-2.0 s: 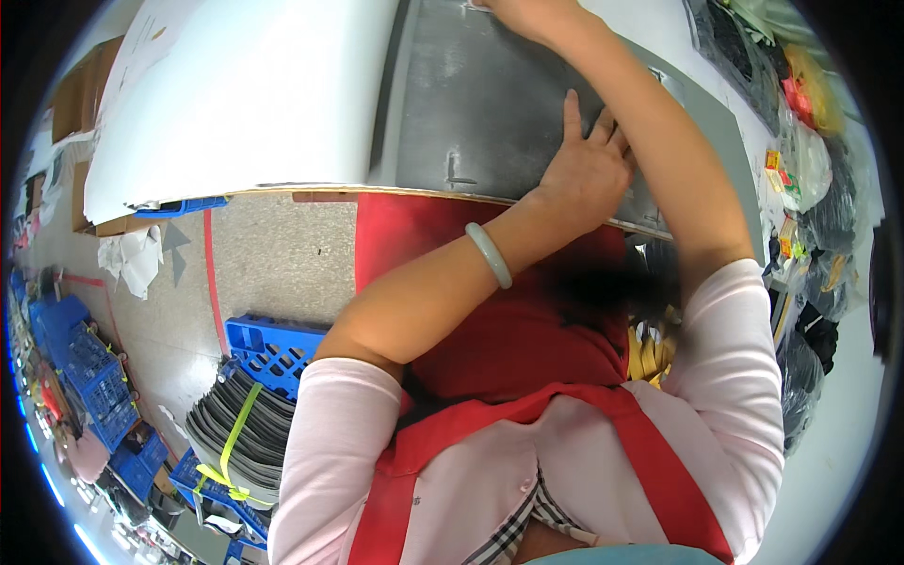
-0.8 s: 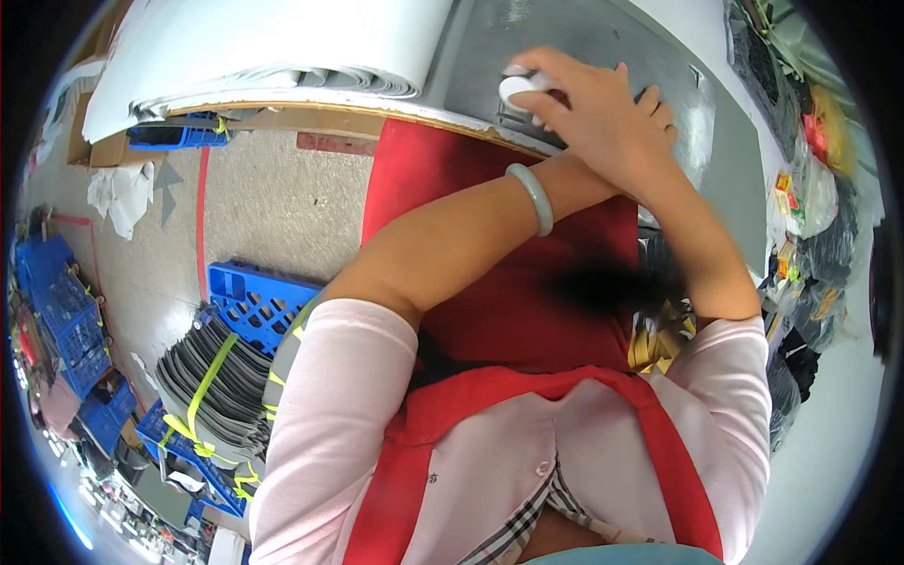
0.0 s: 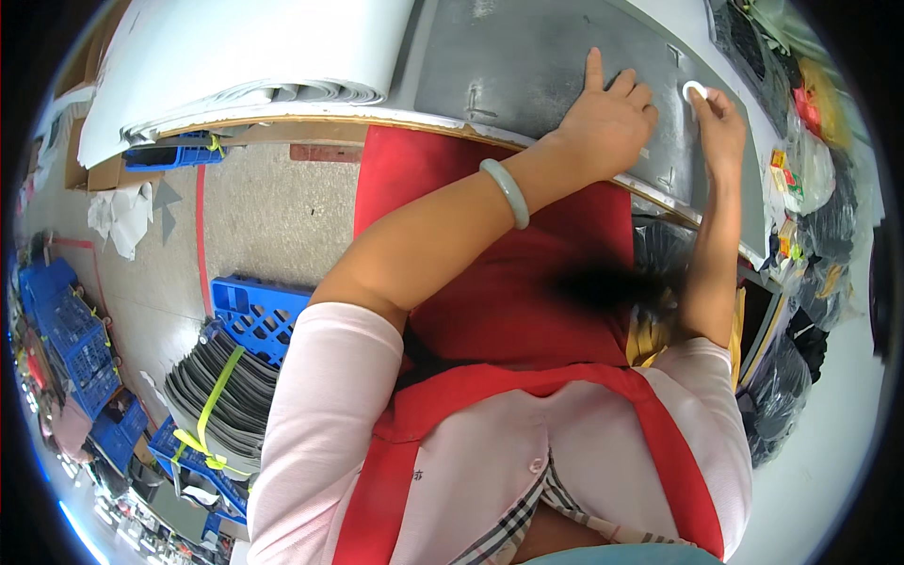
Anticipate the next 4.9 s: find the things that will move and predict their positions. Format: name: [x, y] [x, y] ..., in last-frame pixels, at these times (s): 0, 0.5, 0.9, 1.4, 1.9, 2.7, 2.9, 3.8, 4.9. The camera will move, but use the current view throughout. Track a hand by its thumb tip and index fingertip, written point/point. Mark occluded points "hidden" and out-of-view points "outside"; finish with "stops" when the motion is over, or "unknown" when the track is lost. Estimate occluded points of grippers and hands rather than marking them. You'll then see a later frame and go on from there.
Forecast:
white round tailor's chalk: [694, 92] [698, 94] [681, 80] hidden hidden [749, 125] [740, 116] [695, 80] [693, 136]
gray slotted marking template: [568, 68] [555, 65] [557, 58] [591, 36] [584, 50] [603, 52] [633, 45] [570, 56] [579, 74]
gray fabric sheet with white backing: [749, 184] [749, 184] [749, 184] [749, 184] [588, 134] [442, 104] [502, 92] outside outside
left hand: [631, 127]/[643, 112] [630, 121]/[637, 105] [632, 121]/[650, 111] [546, 140]/[551, 116] [553, 143]/[561, 125] [619, 84]/[624, 74] outside [174, 18]/outside [486, 127]/[494, 104]
right hand: [688, 88]/[690, 87] [696, 91]/[696, 92] [688, 83]/[678, 78] [728, 79]/[708, 57] [721, 82]/[700, 61] [747, 129]/[729, 103] [732, 138]/[714, 119] [703, 88]/[693, 80] [700, 139]/[691, 134]

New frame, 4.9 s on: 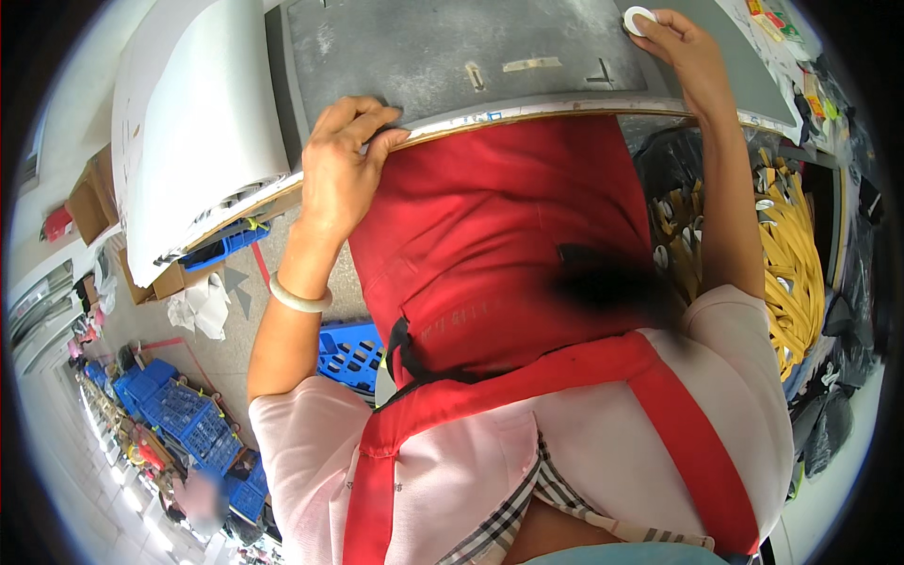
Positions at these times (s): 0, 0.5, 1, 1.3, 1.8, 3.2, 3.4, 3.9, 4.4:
white round tailor's chalk: [637, 20] [643, 27] [631, 27] [625, 27] [629, 34] [599, 79] [615, 68] outside outside
gray slotted marking template: [452, 35] [459, 37] [470, 32] [464, 31] [467, 34] [426, 41] stops
left hand: [398, 134]/[391, 112] [401, 131]/[396, 114] [396, 135]/[389, 118] [395, 135]/[390, 119] [398, 135]/[391, 120] [532, 38]/[534, 17] [534, 37]/[534, 15] [531, 43]/[539, 18] [534, 46]/[543, 19]
right hand: [644, 19]/[635, 20] [651, 28]/[642, 26] [633, 26]/[631, 33] [624, 26]/[627, 37] [627, 36]/[632, 47] [599, 80]/[602, 72] [611, 73]/[614, 64] outside outside

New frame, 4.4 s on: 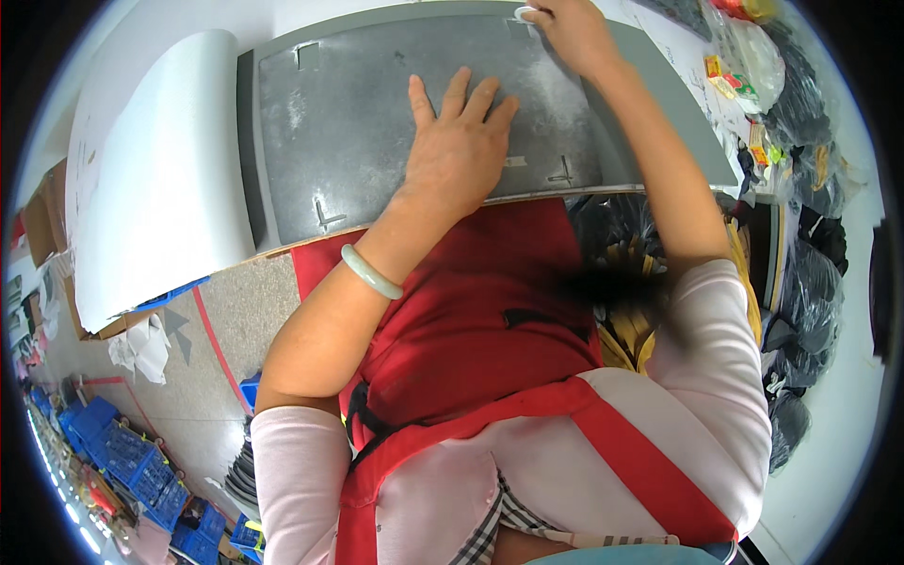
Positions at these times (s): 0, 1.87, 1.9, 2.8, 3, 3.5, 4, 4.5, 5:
white round tailor's chalk: [525, 14] [337, 150] [335, 171] [352, 193] [432, 108] [601, 45] hidden hidden hidden
gray slotted marking template: [407, 120] [407, 120] [407, 120] [407, 120] [407, 120] [407, 120] [425, 95] [580, 91] [675, 119]
left hand: [499, 128]/[511, 100] [527, 132]/[526, 98] [528, 134]/[528, 101] [549, 124]/[550, 91] [506, 118]/[500, 97] [509, 121]/[510, 95] [487, 235]/[496, 218] [425, 197]/[424, 176] [423, 197]/[418, 178]
right hand: [523, 12]/[538, 13] [322, 132]/[331, 127] [319, 158]/[326, 151] [360, 185]/[367, 164] [430, 113]/[433, 99] [603, 43]/[597, 42] [628, 10]/outside [696, 13]/outside [715, 37]/[683, 6]

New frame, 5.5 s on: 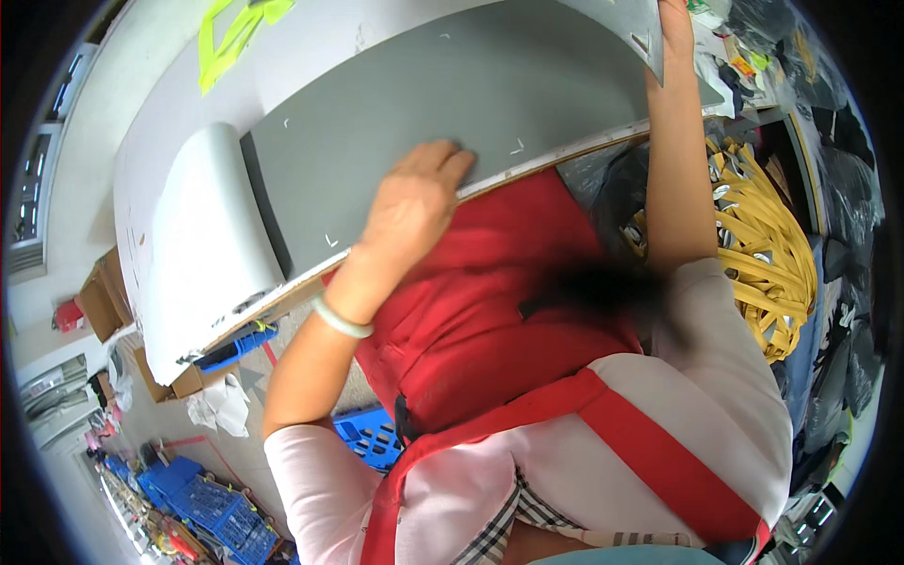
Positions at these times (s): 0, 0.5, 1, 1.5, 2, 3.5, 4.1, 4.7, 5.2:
white round tailor's chalk: hidden [697, 18] [668, 14] [672, 23] [503, 24] [518, 54] [523, 55] hidden hidden
gray slotted marking template: [629, 20] [653, 24] outside outside [395, 123] [389, 148] [389, 149] [395, 143] [399, 135]
gray fabric sheet with white backing: [452, 106] [459, 110] [432, 111] [188, 242] [205, 237] stops
left hand: [445, 186]/[468, 155] [610, 108]/[605, 102] [376, 37]/[374, 37] [118, 338]/[121, 338] [138, 296]/[122, 292] [356, 242]/[347, 230] stops
right hand: outside [698, 28]/[670, 7] [670, 15]/[632, 1] [672, 26]/[645, 17] [515, 21]/[505, 25] [521, 41]/[522, 48] [524, 41]/[525, 48] [527, 50]/[530, 56] [520, 52]/[522, 58]

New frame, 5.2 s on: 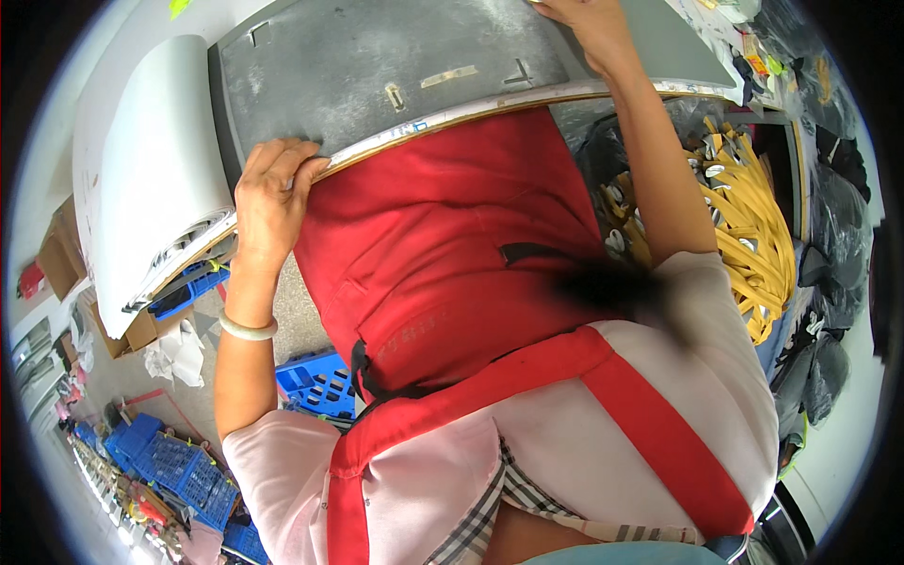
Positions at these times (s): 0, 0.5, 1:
gray slotted marking template: [384, 49] [382, 49] [343, 71]
left hand: [322, 162]/[313, 148] [321, 163]/[314, 148] [432, 65]/[431, 59]

